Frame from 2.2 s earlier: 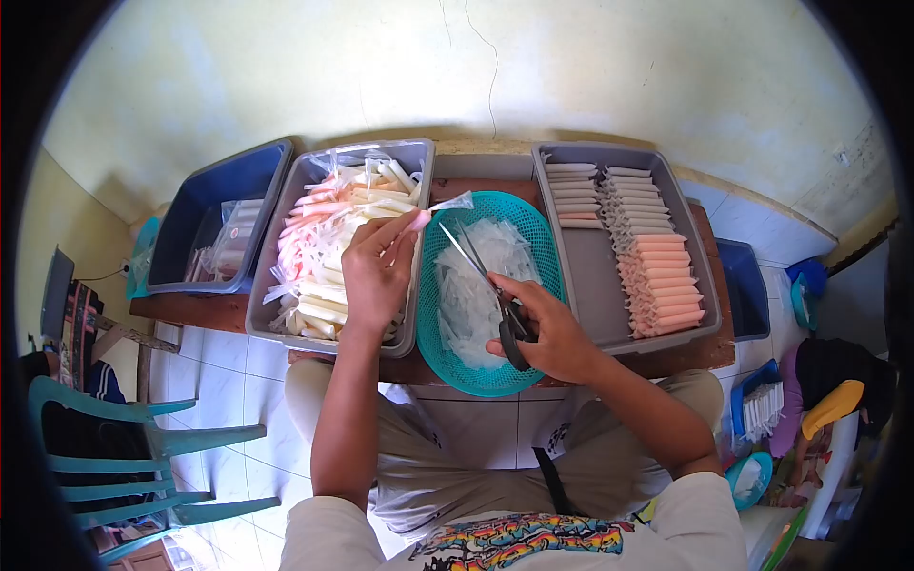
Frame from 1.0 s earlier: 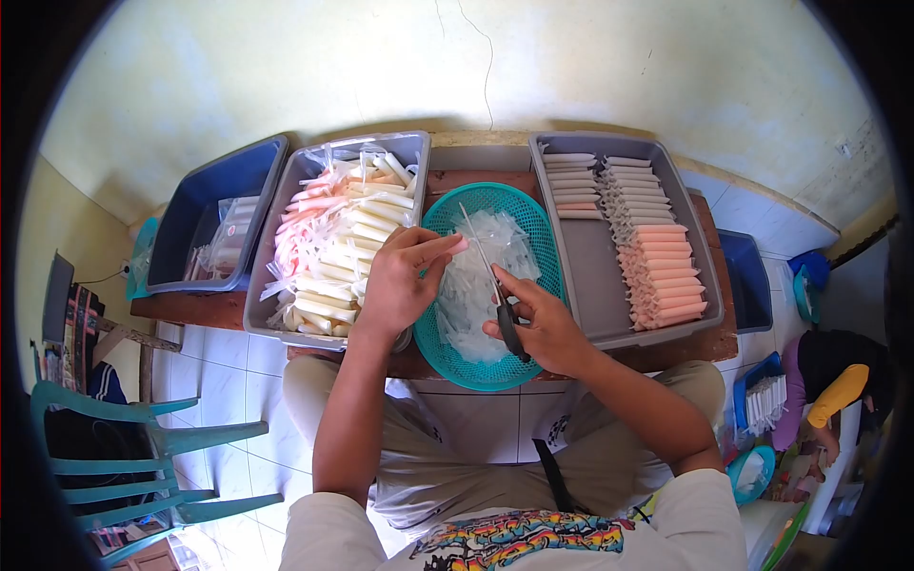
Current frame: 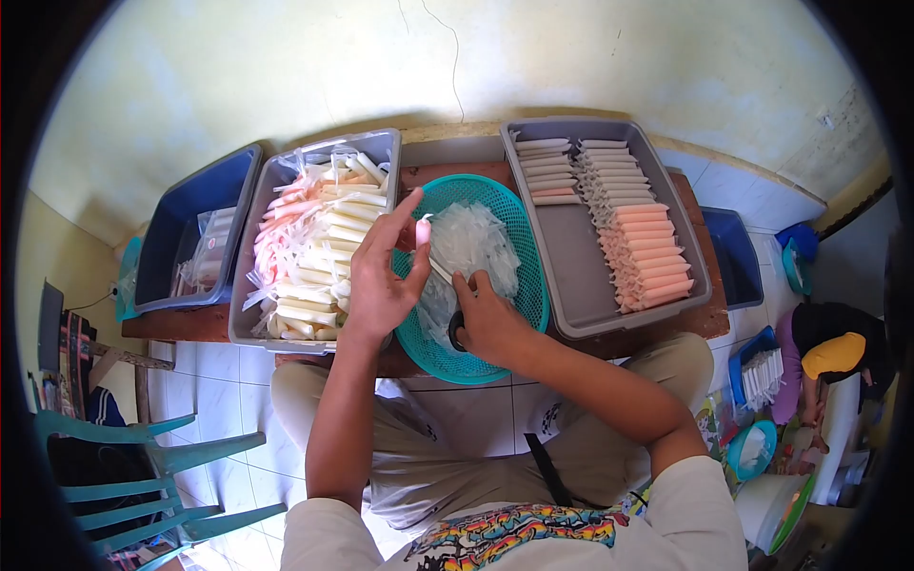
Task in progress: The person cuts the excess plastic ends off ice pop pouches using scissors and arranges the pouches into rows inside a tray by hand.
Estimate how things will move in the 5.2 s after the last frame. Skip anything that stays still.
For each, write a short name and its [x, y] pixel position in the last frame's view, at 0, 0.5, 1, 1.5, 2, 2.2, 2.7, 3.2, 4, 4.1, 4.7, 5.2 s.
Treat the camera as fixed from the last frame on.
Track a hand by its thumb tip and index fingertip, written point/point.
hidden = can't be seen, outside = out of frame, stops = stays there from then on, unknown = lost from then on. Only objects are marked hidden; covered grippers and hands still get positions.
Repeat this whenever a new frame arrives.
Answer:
pink ice pop pouch: [423, 236] [474, 239] [659, 235] [681, 276] [676, 284] [676, 289] [675, 292] stops
left hand: [420, 243]/[423, 199] [457, 247]/[445, 223] [632, 245]/[617, 229] [660, 286]/[653, 276] [644, 300]/[655, 289] [645, 302]/[658, 292] [645, 302]/[646, 294] [645, 302]/[644, 294] [602, 217]/[609, 208] [585, 204]/[593, 195] [555, 195]/[553, 197] [550, 202]/[547, 200]
right hand: [463, 330]/[462, 272] [494, 323]/[492, 275] [674, 245]/[679, 216] [686, 284]/[685, 271] [688, 289]/[686, 284] [687, 292]/[686, 291] [684, 290]/[685, 293] [684, 289]/[686, 296] [656, 235]/[660, 197] [648, 223]/[652, 188] [582, 189]/[579, 189] [575, 196]/[570, 201]

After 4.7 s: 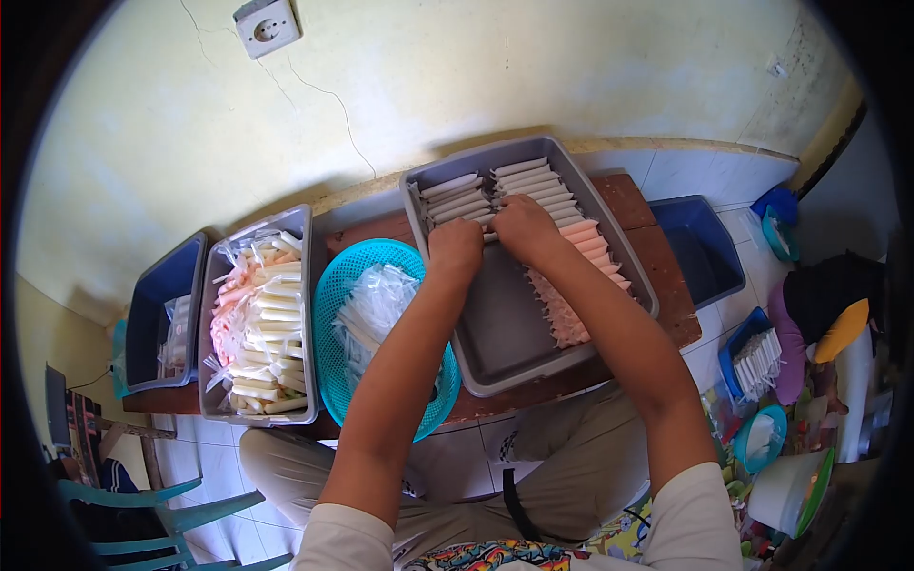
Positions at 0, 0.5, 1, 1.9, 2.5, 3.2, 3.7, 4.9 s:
black-handled scissors: [366, 344] [366, 344] [366, 344] [366, 344] [366, 344] [383, 359] [383, 348] [365, 341]
white ice pop pouch: [486, 236] [484, 240] [486, 237] [448, 220] [346, 280] [335, 300] [330, 298] [319, 314]
left hand: [470, 237]/[470, 238] [468, 244]/[466, 242] [473, 249]/[473, 243] [449, 219]/[428, 194] [338, 303]/[336, 270] [337, 317]/[328, 292] [331, 315]/[322, 289] [312, 329]/[312, 308]
right hand: [499, 222]/[499, 223] [493, 232]/[492, 237] [497, 237]/[492, 241] [452, 238]/[452, 225] [350, 293]/[344, 269] [388, 387]/[398, 358] [395, 391]/[397, 345] [353, 399]/[368, 313]

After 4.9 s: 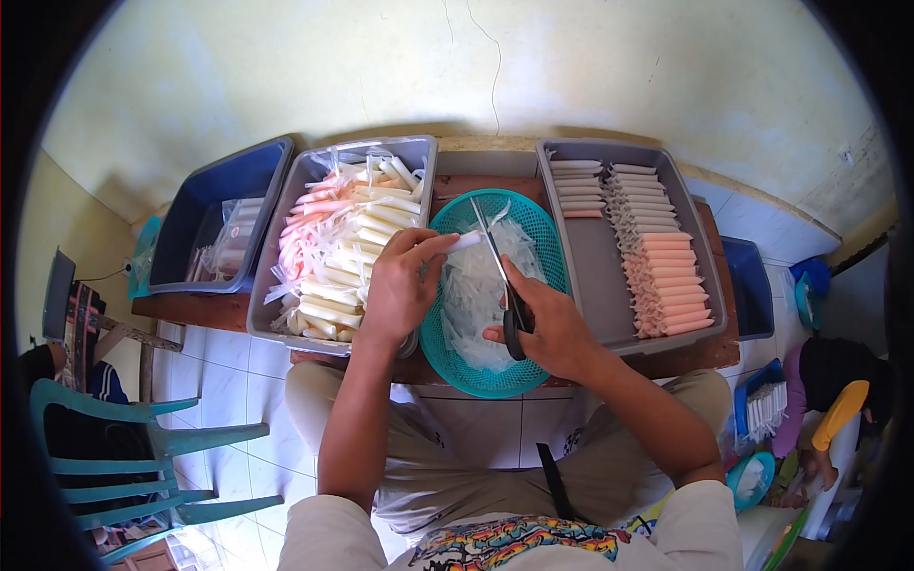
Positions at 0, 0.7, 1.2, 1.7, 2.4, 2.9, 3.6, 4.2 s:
black-handled scissors: [504, 283] [497, 307] [500, 292] [479, 294] [515, 325] stops
white ice pop pouch: [457, 244] [452, 256] [455, 246] [461, 244] [488, 229] [626, 205] [639, 165] [635, 165]
left hand: [441, 257]/[453, 235] [434, 264]/[448, 248] [439, 263]/[450, 234] [449, 266]/[454, 226] [501, 246]/[492, 226] [630, 212]/[619, 196] [623, 166]/[622, 155] [618, 178]/[619, 161]
right hand: [481, 338]/[509, 256] [475, 348]/[496, 287] [472, 340]/[505, 271] [492, 332]/[485, 278] [519, 321]/[522, 275] [641, 223]/[652, 211] [655, 170]/[656, 165] [656, 164]/[653, 164]

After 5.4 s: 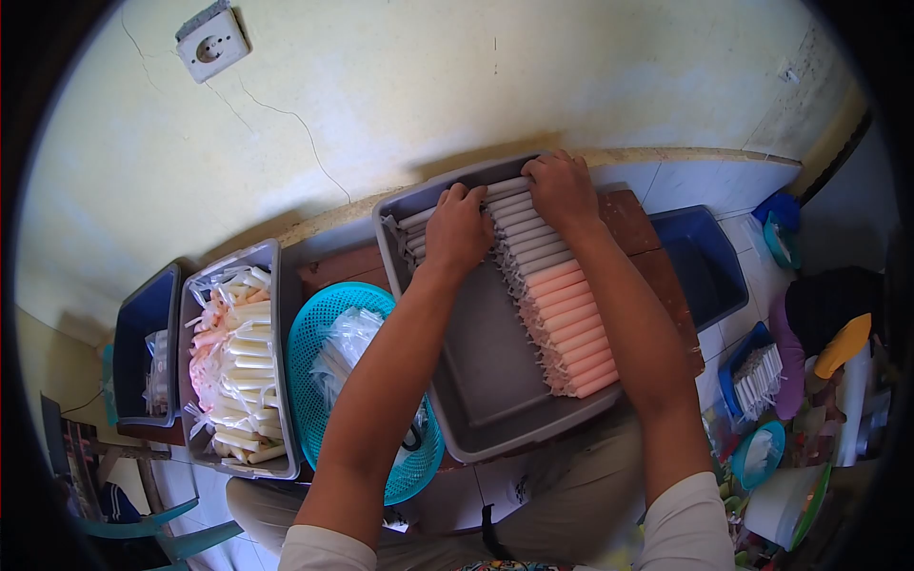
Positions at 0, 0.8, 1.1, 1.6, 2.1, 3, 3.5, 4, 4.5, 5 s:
black-handled scissors: [413, 433] [413, 433] [413, 433] [413, 433] [413, 433] [413, 433] [413, 433] [413, 433] [360, 409] [361, 405]
white ice pop pouch: [416, 218] [440, 211] [449, 208] [447, 210] [452, 214] [404, 237] [307, 298] [281, 346] [293, 361] [276, 364]
left hand: [482, 217]/[483, 188] [455, 221]/[454, 204] [437, 235]/[439, 218] [432, 227]/[425, 215] [439, 232]/[435, 215] [436, 236]/[406, 213] [332, 302]/[323, 278] [295, 350]/[282, 332] [307, 365]/[295, 348] [288, 367]/[276, 349]
right hand: [535, 175]/[528, 177] [505, 184]/[501, 173] [471, 219]/[465, 200] [467, 219]/[460, 201] [468, 204]/[468, 204] [447, 251]/[444, 229] [345, 332]/[341, 295] [342, 416]/[325, 370] [374, 443]/[370, 387] [381, 444]/[372, 385]

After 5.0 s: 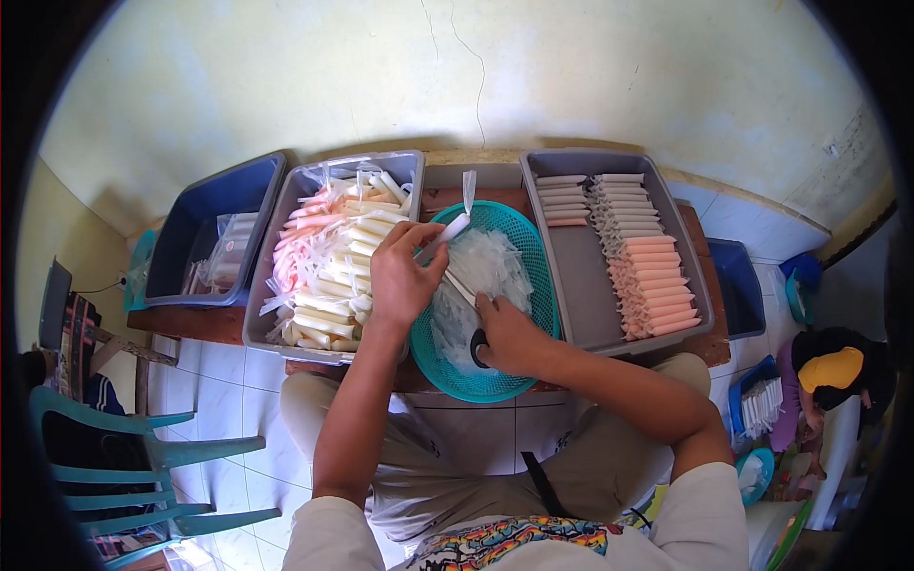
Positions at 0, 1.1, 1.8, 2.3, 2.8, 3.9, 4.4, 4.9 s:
black-handled scissors: [477, 308] [489, 291] [490, 289] [485, 308] [484, 307] [480, 306] [470, 301] [469, 305]
white ice pop pouch: [448, 233] [435, 248] [439, 253] [437, 260] [435, 262] [428, 255] [435, 240] [449, 246]
left hand: [441, 246]/[438, 226] [420, 257]/[432, 237] [418, 263]/[437, 243] [410, 273]/[433, 252] [407, 272]/[431, 254] [408, 261]/[423, 244] [418, 252]/[429, 229] [444, 262]/[447, 229]
right hand: [482, 352]/[487, 296] [479, 357]/[489, 273] [477, 345]/[490, 272] [470, 352]/[482, 294] [471, 347]/[483, 286] [468, 344]/[478, 289] stops

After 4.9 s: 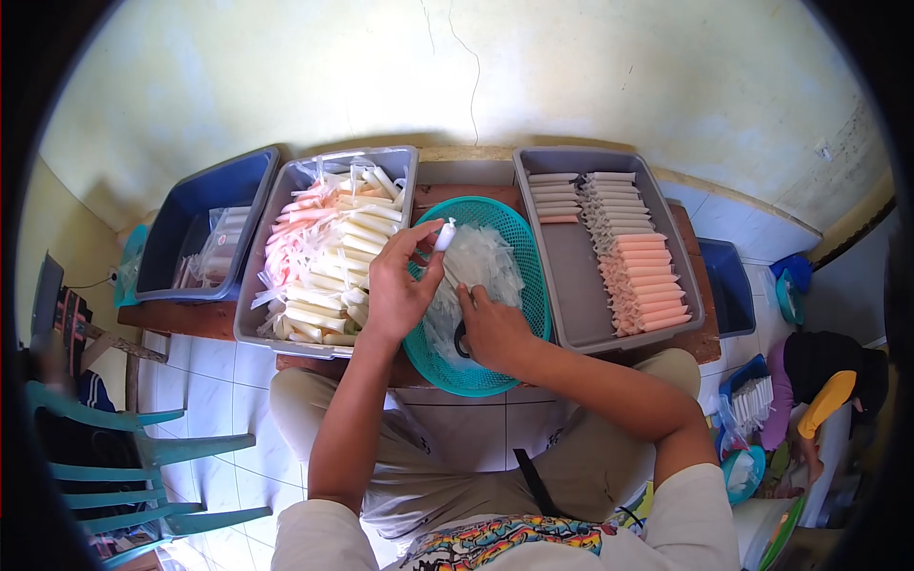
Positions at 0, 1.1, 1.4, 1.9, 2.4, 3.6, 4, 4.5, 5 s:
black-handled scissors: [461, 300] [509, 331] stops
white ice pop pouch: [443, 240] [609, 210] [617, 189] [617, 182] [616, 179] [614, 175] [613, 176] [616, 175] [627, 176]
left hand: [438, 256]/[440, 223] [598, 215]/[593, 199] [600, 198]/[598, 187] [597, 186]/[599, 174] [596, 190]/[602, 178] [596, 191]/[598, 172] [594, 192]/[594, 173] [591, 190]/[593, 171] [586, 195]/[588, 186]
right hand: [472, 335]/[468, 285] [620, 218]/[621, 208] [631, 195]/[628, 189] [632, 183]/[629, 184] [630, 180]/[627, 180] [629, 184]/[620, 174] [629, 185]/[621, 175] [637, 189]/[629, 175] [629, 199]/[627, 182]

